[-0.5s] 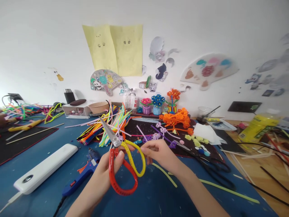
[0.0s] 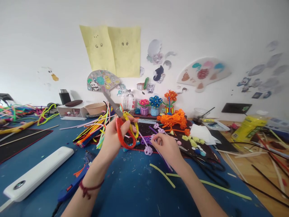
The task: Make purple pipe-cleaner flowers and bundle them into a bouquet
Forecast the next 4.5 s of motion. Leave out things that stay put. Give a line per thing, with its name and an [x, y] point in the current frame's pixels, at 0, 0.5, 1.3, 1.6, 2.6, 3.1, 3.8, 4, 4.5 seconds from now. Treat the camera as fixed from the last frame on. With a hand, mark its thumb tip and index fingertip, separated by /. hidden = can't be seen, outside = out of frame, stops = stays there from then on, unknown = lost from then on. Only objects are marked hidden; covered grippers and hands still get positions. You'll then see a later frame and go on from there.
scissors with red and yellow handles: [122, 119] [123, 123] [124, 128] [122, 127] [124, 128] [121, 128] stops
light purple pipe-cleaner flower: [146, 145] [140, 135] [131, 133] [139, 130] [131, 130] [129, 131] [122, 133] [117, 136] [106, 138]
right hand: [152, 141]/[153, 143] [148, 141]/[151, 146] [145, 139]/[146, 143] [149, 135]/[150, 140] [146, 137]/[147, 139] [144, 140]/[145, 141] [146, 142]/[142, 143] [150, 139]/[139, 139] [147, 145]/[135, 146]

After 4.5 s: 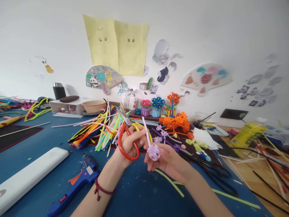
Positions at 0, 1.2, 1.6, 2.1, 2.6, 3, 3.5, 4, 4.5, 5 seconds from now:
scissors with red and yellow handles: [128, 129] [154, 139] [154, 138] [153, 139] [153, 139] [152, 138] [153, 141] [154, 142] [157, 143] [157, 143]
light purple pipe-cleaner flower: [151, 145] [178, 125] [177, 125] [175, 126] [175, 127] [174, 128] [179, 131] stops
left hand: [149, 130]/[144, 131] [158, 144]/[151, 136] [158, 144]/[150, 137] [155, 144]/[148, 140] [154, 144]/[148, 140] [154, 142]/[145, 141] [156, 148]/[148, 145] [154, 149]/[148, 147] [159, 151]/[150, 151] [162, 152]/[154, 152]
right hand: [161, 150]/[145, 149] [168, 134]/[167, 124] [167, 134]/[166, 122] [166, 136]/[166, 122] [167, 135]/[166, 123] [171, 133]/[169, 122] [177, 130]/[175, 130] [178, 130]/[178, 130] [181, 130]/[180, 130] [181, 130]/[180, 131]

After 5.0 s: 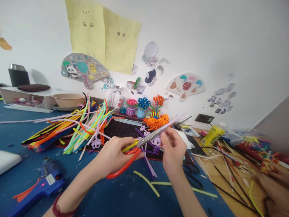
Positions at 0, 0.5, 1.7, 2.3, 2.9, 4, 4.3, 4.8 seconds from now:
light purple pipe-cleaner flower: [161, 133] [161, 133] [160, 135] [160, 135] [158, 136] [155, 136] [154, 137] [152, 136]
right hand: [162, 132]/[161, 133] [160, 133]/[160, 134] [161, 133]/[161, 135] [162, 134]/[161, 134] [159, 133]/[158, 135] [157, 135]/[155, 136] [155, 136]/[153, 137] [157, 134]/[154, 137]

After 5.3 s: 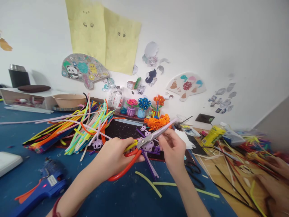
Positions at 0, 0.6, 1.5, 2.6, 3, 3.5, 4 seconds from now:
right hand: [159, 134]/[158, 135] [159, 134]/[158, 136] [160, 133]/[158, 136] [164, 131]/[164, 137] [163, 131]/[161, 135] [161, 132]/[160, 136] [165, 130]/[162, 133]

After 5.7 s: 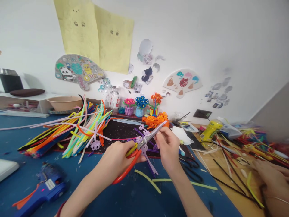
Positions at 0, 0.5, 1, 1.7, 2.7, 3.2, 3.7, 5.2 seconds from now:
scissors with red and yellow handles: [138, 148] [137, 148] [136, 147] [139, 149] [137, 148] [136, 149] [140, 152] [131, 139]
light purple pipe-cleaner flower: [148, 141] [148, 141] [148, 141] [147, 142] [146, 144] [147, 144] [150, 145] [140, 159]
left hand: [143, 156]/[130, 158] [143, 154]/[130, 156] [141, 154]/[127, 156] [145, 156]/[130, 159] [143, 155]/[129, 158] [143, 157]/[125, 159] [139, 146]/[143, 170] [143, 153]/[137, 145]
right hand: [157, 131]/[156, 136] [154, 132]/[154, 139] [158, 130]/[156, 132] [159, 130]/[157, 136] [155, 132]/[154, 137] [155, 132]/[154, 137] [161, 128]/[160, 133] [145, 141]/[146, 146]

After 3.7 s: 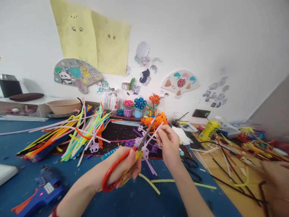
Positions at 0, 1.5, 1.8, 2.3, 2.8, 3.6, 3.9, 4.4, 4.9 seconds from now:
scissors with red and yellow handles: [137, 153] [129, 141] [124, 136] [115, 133] [112, 134] [118, 136] [113, 131] [112, 131] [94, 131]
light purple pipe-cleaner flower: [148, 146] [138, 160] [136, 154] [131, 148] [127, 144] [131, 147] [127, 154] [126, 161] [122, 153]
left hand: [136, 146]/[141, 170] [141, 154]/[135, 147] [138, 148]/[131, 142] [132, 138]/[127, 137] [129, 137]/[124, 136] [133, 143]/[129, 140] [130, 139]/[123, 136] [131, 140]/[121, 137] [119, 133]/[112, 131]
right hand: [158, 128]/[158, 134] [143, 142]/[144, 147] [141, 136]/[139, 139] [130, 151]/[129, 148] [131, 147]/[128, 146] [129, 157]/[127, 148] [127, 168]/[121, 159] [126, 178]/[117, 166] [124, 165]/[119, 151]

